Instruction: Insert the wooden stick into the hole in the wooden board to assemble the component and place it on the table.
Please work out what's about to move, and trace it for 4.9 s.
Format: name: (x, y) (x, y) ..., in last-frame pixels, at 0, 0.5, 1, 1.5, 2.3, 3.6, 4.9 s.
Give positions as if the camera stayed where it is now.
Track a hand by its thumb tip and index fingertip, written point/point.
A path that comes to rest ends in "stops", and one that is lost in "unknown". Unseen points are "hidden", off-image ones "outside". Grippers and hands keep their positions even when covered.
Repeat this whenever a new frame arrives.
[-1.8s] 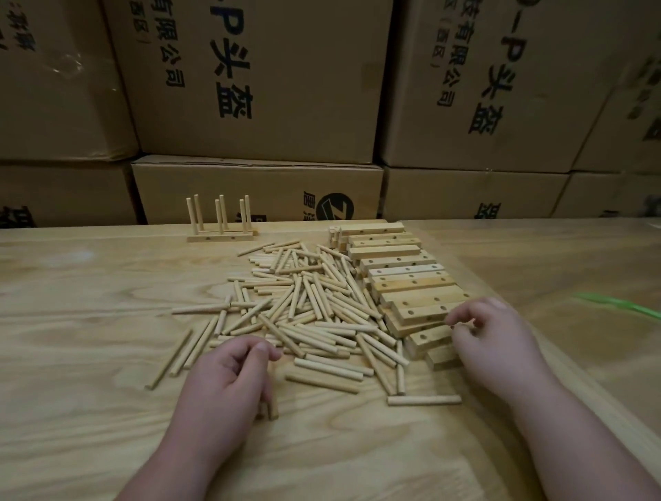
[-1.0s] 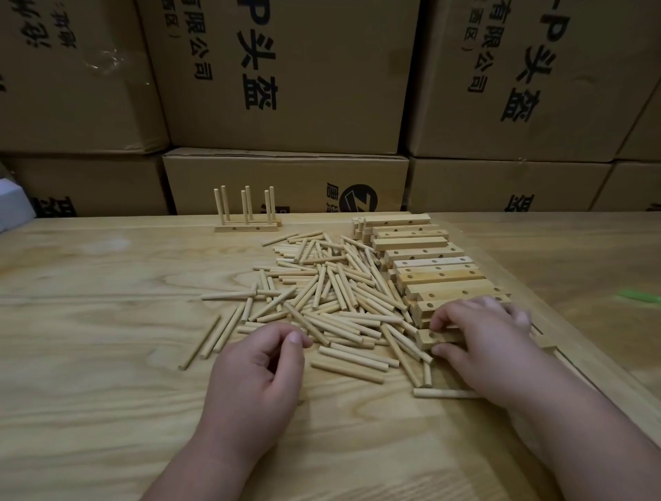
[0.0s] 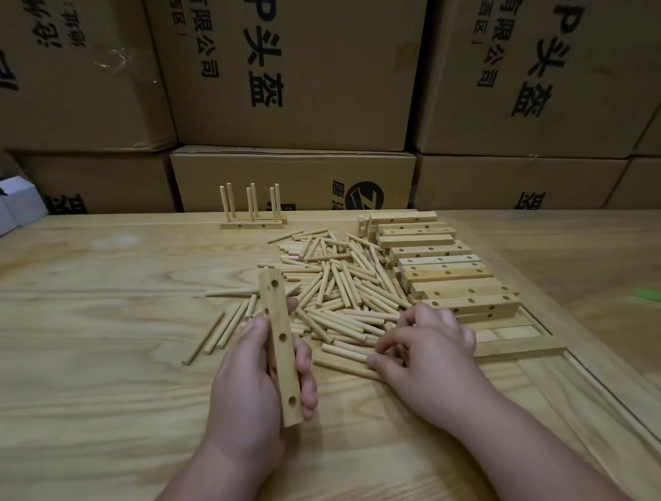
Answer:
wooden bar with holes: (281, 346) (300, 356) (320, 366) (328, 374) (306, 388) (291, 423) (272, 349)
wooden dowel stick: (356, 356) (374, 305) (375, 315) (383, 323) (363, 338) (335, 352) (311, 274)
left hand: (260, 314)/(300, 303) (293, 325)/(306, 299) (321, 333)/(326, 294) (334, 339)/(344, 303) (307, 324)/(324, 322) (310, 322)/(325, 361) (256, 309)/(298, 327)
right hand: (361, 350)/(371, 349) (384, 321)/(376, 319) (386, 323)/(380, 315) (374, 332)/(371, 320) (360, 340)/(352, 330) (327, 349)/(334, 373) (371, 333)/(369, 336)

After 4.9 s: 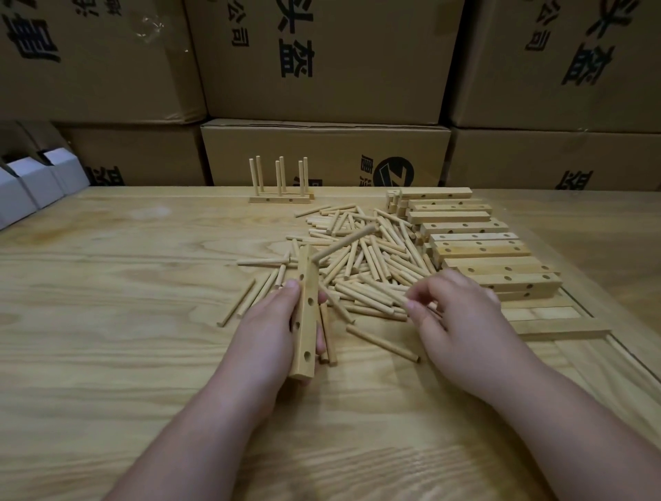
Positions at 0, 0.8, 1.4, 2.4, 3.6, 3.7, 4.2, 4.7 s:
wooden bar with holes: (306, 312) (329, 329) (320, 318) (305, 304) (311, 307) (309, 307) (312, 309) (314, 309)
wooden dowel stick: (344, 242) (386, 278) (371, 263) (330, 239) (358, 257) (360, 256) (356, 262) (363, 262)
wooden dowel stick: (401, 299) (375, 328) (368, 312) (336, 282) (357, 308) (358, 308) (358, 304) (359, 310)
darker wooden dowel stick: (383, 343) (383, 343) (383, 343) (354, 347) (350, 365) (350, 365) (353, 355) (349, 365)
left hand: (290, 274)/(330, 294) (326, 295)/(344, 312) (302, 300)/(338, 305) (294, 313)/(321, 325) (294, 283)/(314, 286) (293, 284)/(309, 285) (302, 271)/(334, 305) (303, 275)/(331, 323)
right hand: (403, 304)/(400, 306) (369, 332)/(364, 325) (395, 308)/(380, 289) (360, 354)/(354, 349) (339, 361)/(347, 377) (339, 363)/(344, 376) (343, 359)/(338, 357) (336, 369)/(346, 380)

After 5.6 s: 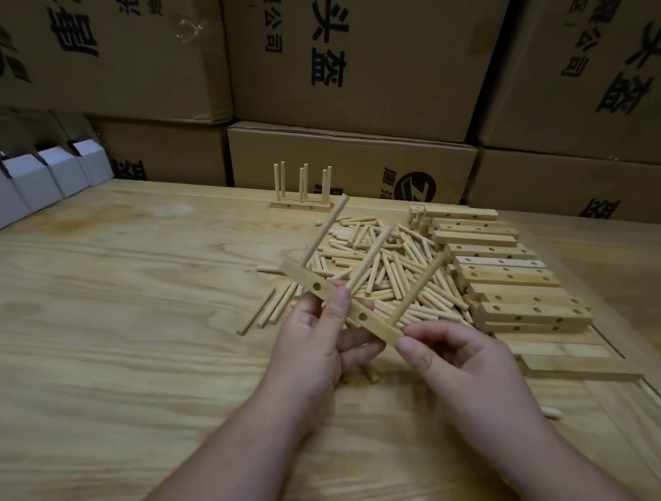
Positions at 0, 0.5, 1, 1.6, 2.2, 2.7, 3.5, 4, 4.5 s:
wooden bar with holes: (341, 302) (343, 241) hidden hidden hidden hidden hidden hidden (299, 209)
wooden dowel stick: (324, 230) (319, 185) hidden hidden hidden hidden hidden hidden (278, 184)
wooden dowel stick: (369, 259) (366, 200) hidden hidden hidden hidden hidden hidden (302, 187)
darker wooden dowel stick: (417, 288) (410, 211) hidden hidden hidden hidden hidden hidden (326, 190)
left hand: (349, 287)/(353, 283) (361, 299)/(369, 294) unknown
right hand: (403, 351)/(401, 336) (382, 258)/(387, 247) unknown

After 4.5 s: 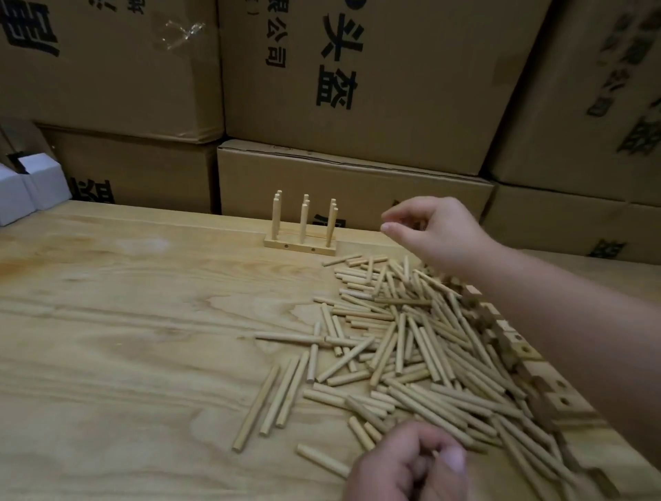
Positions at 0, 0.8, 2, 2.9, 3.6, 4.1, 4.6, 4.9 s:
wooden bar with holes: hidden outside (429, 459) (384, 448) (383, 460) (391, 470) (389, 472) (398, 484)
wooden dowel stick: hidden outside outside (445, 326) (451, 376) (448, 379) (441, 385) (455, 389)

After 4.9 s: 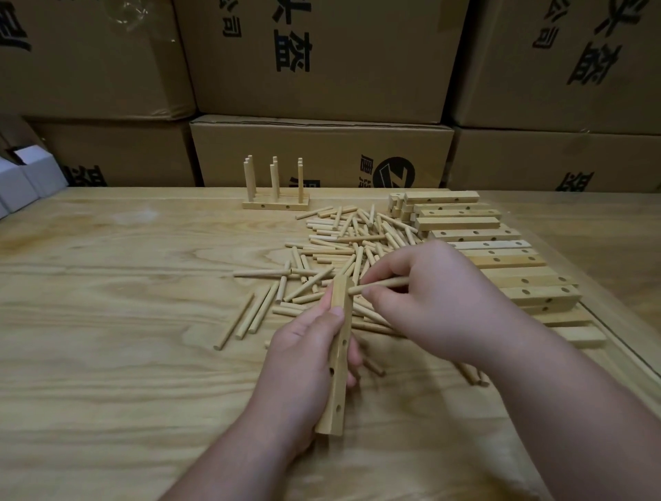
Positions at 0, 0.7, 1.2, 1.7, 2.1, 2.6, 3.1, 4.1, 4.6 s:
wooden bar with holes: (337, 353) (310, 371) (311, 375) (322, 389) (311, 375) (317, 395) (322, 393) (329, 367) (287, 345)
wooden dowel stick: (384, 285) (359, 304) (346, 313) (353, 323) (330, 313) (351, 326) (346, 324) (367, 294) (302, 254)
left hand: (334, 306)/(349, 288) (311, 284)/(341, 280) (302, 290)/(327, 337) (324, 301)/(345, 338) (294, 286)/(328, 329) (323, 300)/(349, 341) (322, 298)/(344, 348) (314, 290)/(349, 322) (268, 285)/(318, 298)
right hand: (364, 285)/(364, 294) (355, 305)/(380, 332) (336, 312)/(363, 339) (352, 315)/(354, 338) (322, 314)/(352, 350) (351, 321)/(356, 349) (340, 317)/(353, 343) (366, 276)/(359, 291) (365, 315)/(382, 317)

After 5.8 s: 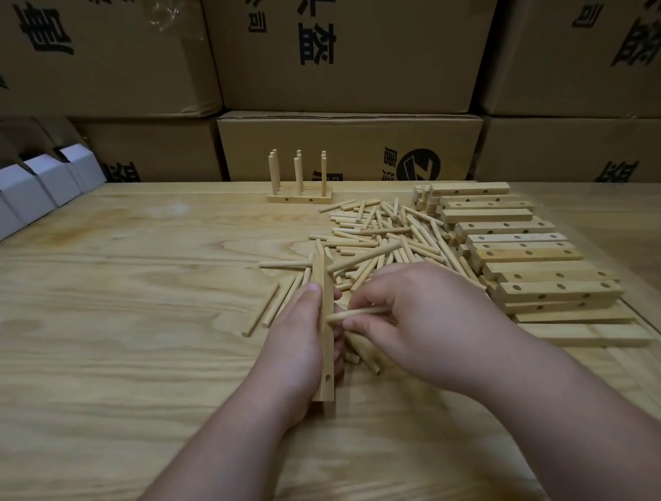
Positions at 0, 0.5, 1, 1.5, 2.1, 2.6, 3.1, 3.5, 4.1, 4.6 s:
wooden bar with holes: (323, 325) (318, 326) (322, 328) (332, 333) (310, 316) (297, 304) (295, 298) (296, 299) (289, 300) (295, 299)
wooden dowel stick: (364, 256) (362, 260) (366, 261) (386, 278) (338, 240) (313, 229) (313, 226) (313, 225) (318, 237) (312, 229)
wooden dowel stick: (364, 312) (345, 319) (347, 320) (352, 331) (357, 288) (326, 270) (327, 266) (327, 267) (328, 279) (326, 270)
wooden dowel stick: hidden hidden hidden hidden (380, 336) (378, 336) (346, 331) (353, 324) (345, 330) (348, 328)
left hand: (315, 280)/(350, 296) (310, 280)/(343, 298) (317, 283)/(349, 299) (332, 291)/(355, 309) (303, 279)/(337, 283) (288, 286)/(319, 279) (289, 276)/(319, 265) (291, 277)/(320, 267) (281, 279)/(307, 269) (282, 272)/(315, 275)
right hand: (337, 316)/(339, 311) (337, 310)/(346, 325) (339, 314)/(351, 331) (345, 316)/(370, 357) (399, 253)/(400, 288) (381, 325)/(408, 328) (352, 334)/(354, 333) (357, 326)/(357, 326) (330, 327)/(334, 335) (332, 345)/(323, 340)

